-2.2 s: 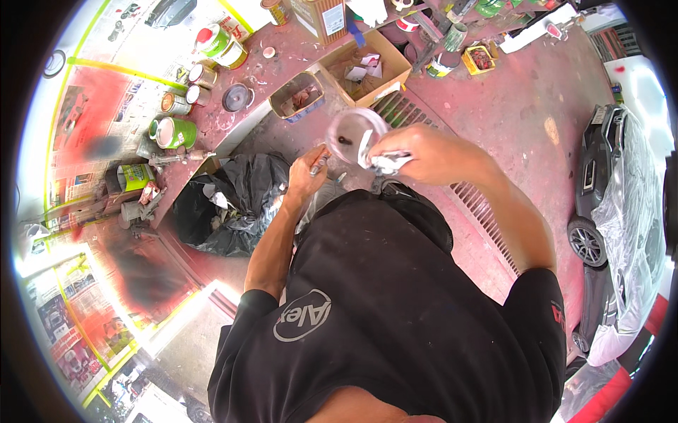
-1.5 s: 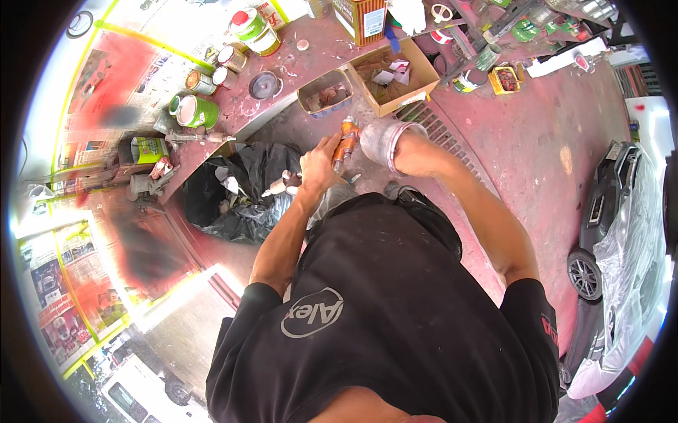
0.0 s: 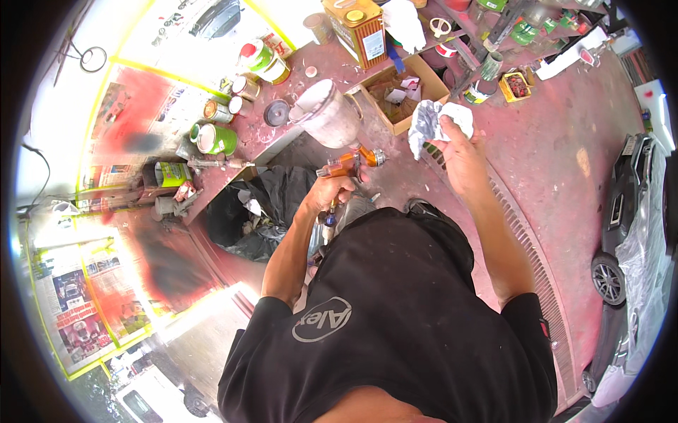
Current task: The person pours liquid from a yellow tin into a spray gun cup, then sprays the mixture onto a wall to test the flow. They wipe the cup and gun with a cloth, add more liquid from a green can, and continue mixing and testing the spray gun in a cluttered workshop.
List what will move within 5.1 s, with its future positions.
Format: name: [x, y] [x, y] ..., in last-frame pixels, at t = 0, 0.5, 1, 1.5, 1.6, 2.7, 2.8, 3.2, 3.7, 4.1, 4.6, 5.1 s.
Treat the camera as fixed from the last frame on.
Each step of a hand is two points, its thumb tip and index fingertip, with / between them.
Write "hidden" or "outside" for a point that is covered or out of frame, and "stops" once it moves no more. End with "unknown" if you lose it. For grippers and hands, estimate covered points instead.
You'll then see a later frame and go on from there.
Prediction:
orange spray gun with cup: [345, 161] [344, 157] [349, 168] [362, 178] [366, 179] [376, 175] [378, 183] [380, 183] [375, 175] [359, 173] [339, 164] [331, 166]
stained white cloth: [434, 123] [436, 95] [462, 99] [405, 95] [401, 96] [405, 121] [416, 123] [413, 69] [401, 46] [436, 75] [370, 152] [372, 140]
left hand: [350, 187]/[362, 171] [352, 181]/[362, 169] [357, 187]/[362, 181] [371, 192]/[375, 189] [375, 193]/[378, 191] [383, 198]/[387, 184] [382, 208]/[387, 190] [395, 201]/[396, 199] [389, 199]/[391, 191] [354, 186]/[355, 173] [334, 179]/[332, 159] [335, 186]/[323, 156]
right hand: [446, 119]/[445, 109] [454, 92]/[447, 79] [505, 111]/[473, 86] [401, 104]/[398, 87] [394, 108]/[389, 90] [390, 121]/[395, 111] [409, 126]/[408, 116] [397, 89]/[392, 69] [411, 50]/[397, 54] [448, 79]/[432, 77] [400, 160]/[391, 153] [388, 141]/[387, 147]

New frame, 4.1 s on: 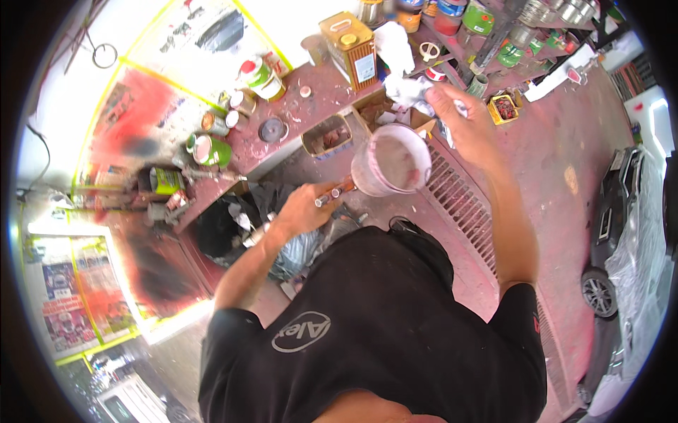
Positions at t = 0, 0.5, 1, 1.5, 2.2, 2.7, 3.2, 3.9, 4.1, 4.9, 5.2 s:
orange spray gun with cup: [345, 187] [326, 179] [318, 181] [266, 132] [192, 184] [196, 186] [185, 183] stops
stained white cloth: [417, 95] [356, 167] [360, 158] [377, 170] [394, 151] [388, 158] [371, 146] [321, 116] [300, 123] [317, 115] [307, 115]
round dark cup lid: [272, 130] [272, 130] [272, 130] [272, 130] [272, 130] [272, 130] [272, 130] [291, 136] [302, 140] [313, 127] [311, 128]
left hand: [341, 199]/[342, 188] [322, 194]/[321, 175] [323, 201]/[313, 172] [280, 136]/[278, 130] [199, 181]/[201, 185] [206, 185]/[200, 189] [211, 179]/[209, 182] [278, 134]/[279, 138] [285, 123]/[300, 122] [293, 107]/[314, 93] [294, 99]/[322, 95]
right hand: [428, 98]/[414, 97] [384, 175]/[376, 168] [375, 159]/[374, 166] [381, 154]/[374, 163] [396, 137]/[392, 145] [387, 138]/[386, 148] [372, 134]/[370, 141] [317, 122]/[321, 112] [302, 135]/[300, 122] [314, 113]/[320, 102] [309, 113]/[307, 103]

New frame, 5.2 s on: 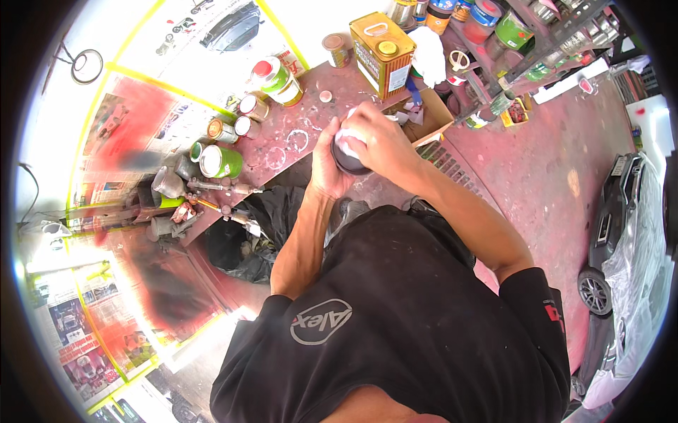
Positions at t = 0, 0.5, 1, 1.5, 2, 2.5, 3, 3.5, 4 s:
stained white cloth: [349, 141] [357, 158] [355, 124] [354, 123] [341, 127] stops
round dark cup lid: [349, 153] [349, 129] [348, 125] [349, 133] [340, 132] [337, 139] stops
left hand: [331, 120]/[361, 115] [332, 118]/[344, 92] [322, 107]/[357, 88] [321, 105]/[357, 100] [323, 97]/[362, 91] [326, 101]/[357, 97] [323, 98]/[360, 98] [324, 98]/[359, 98] [326, 101]/[354, 96]
right hand: [350, 138]/[348, 127] [358, 142]/[352, 134] [360, 127]/[359, 112] [349, 126]/[350, 114] [343, 133]/[341, 121] [338, 132]/[339, 119] [343, 131]/[341, 121] [339, 136]/[338, 127] [341, 126]/[344, 116]

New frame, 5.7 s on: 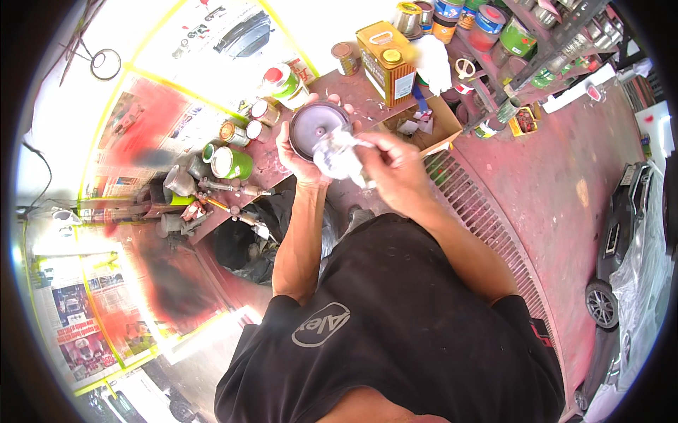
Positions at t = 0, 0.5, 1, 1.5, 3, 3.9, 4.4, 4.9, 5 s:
orange spray gun with cup: [202, 197] [202, 197] [202, 197] [209, 206] [351, 170] [381, 164] [339, 195] [304, 255] [295, 252]
stained white cloth: [341, 157] [342, 148] [335, 122] [307, 126] stops
round dark cup lid: [319, 130] [318, 149] [283, 157] stops
yellow rectangular tin: [387, 62] [387, 62] [387, 62] [387, 62] [441, 102] [474, 123] [403, 77] [390, 67] [391, 69]
left hand: [281, 123]/[317, 94] [304, 137]/[327, 125] [280, 154]/[285, 154] [225, 200]/[220, 203] [358, 188]/[352, 179] [384, 183]/[380, 169] [350, 196]/[345, 192] [316, 246]/[308, 242] [310, 248]/[301, 243]
right hand: [357, 150]/[351, 145] [348, 164]/[340, 153] [336, 124]/[342, 114] [409, 100]/[426, 89] [455, 135]/[470, 83] [484, 152]/[504, 102] [406, 86]/[426, 56] [384, 70]/[411, 49] [385, 74]/[414, 52]

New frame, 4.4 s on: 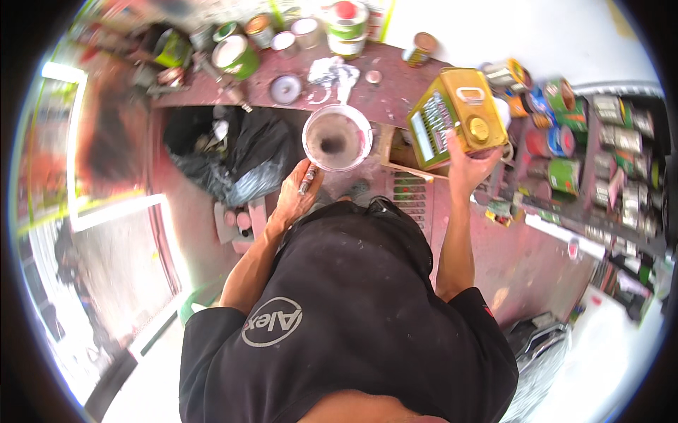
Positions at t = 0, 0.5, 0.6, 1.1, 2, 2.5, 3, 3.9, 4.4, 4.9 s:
orange spray gun with cup: [312, 171] [242, 203] [236, 193] [218, 192] [210, 167] [130, 93] [126, 55] [127, 48] stops
yellow rectangular tin: [456, 117] [450, 96] stops
left hand: [321, 175]/[319, 165] [258, 196]/[254, 186] [252, 192]/[247, 181] [235, 185]/[235, 176] [232, 169]/[232, 165] [146, 87]/[152, 89] [129, 45]/[136, 52] [131, 38]/[137, 48] stops
right hand: [452, 132]/[493, 126] [447, 97]/[485, 103] [444, 101]/[484, 108] [457, 150]/[483, 163] [419, 196]/[436, 199] [411, 197]/[415, 206] [394, 247]/[396, 256] [391, 246]/[390, 253] stops

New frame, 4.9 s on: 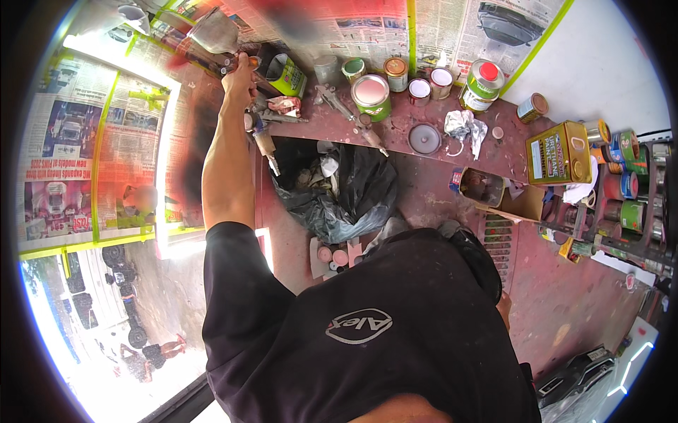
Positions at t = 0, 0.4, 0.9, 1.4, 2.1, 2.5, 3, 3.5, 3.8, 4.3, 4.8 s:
orange spray gun with cup: [239, 65] [239, 64] [221, 98] [214, 92] [223, 98] [421, 147] [497, 120] [497, 118] [497, 122] [490, 120] [490, 120]
left hand: [245, 52]/[251, 65] [247, 58]/[251, 69] [231, 108]/[223, 107] [226, 104]/[204, 98] [235, 108]/[218, 102] [422, 155]/[419, 142] [496, 132]/[491, 118] [497, 131]/[489, 122] [499, 138]/[491, 131] [341, 108]/[338, 105] [271, 72]/[270, 74]
right hand: [499, 285]/[495, 288] [497, 286]/[494, 290] [491, 289]/[490, 290] [491, 294]/[487, 296] [487, 297]/[480, 306] [504, 292]/[501, 292] [531, 309]/[526, 318] [530, 285]/[528, 292] [528, 281]/[527, 286] [520, 285]/[522, 286] [499, 205]/[500, 203]

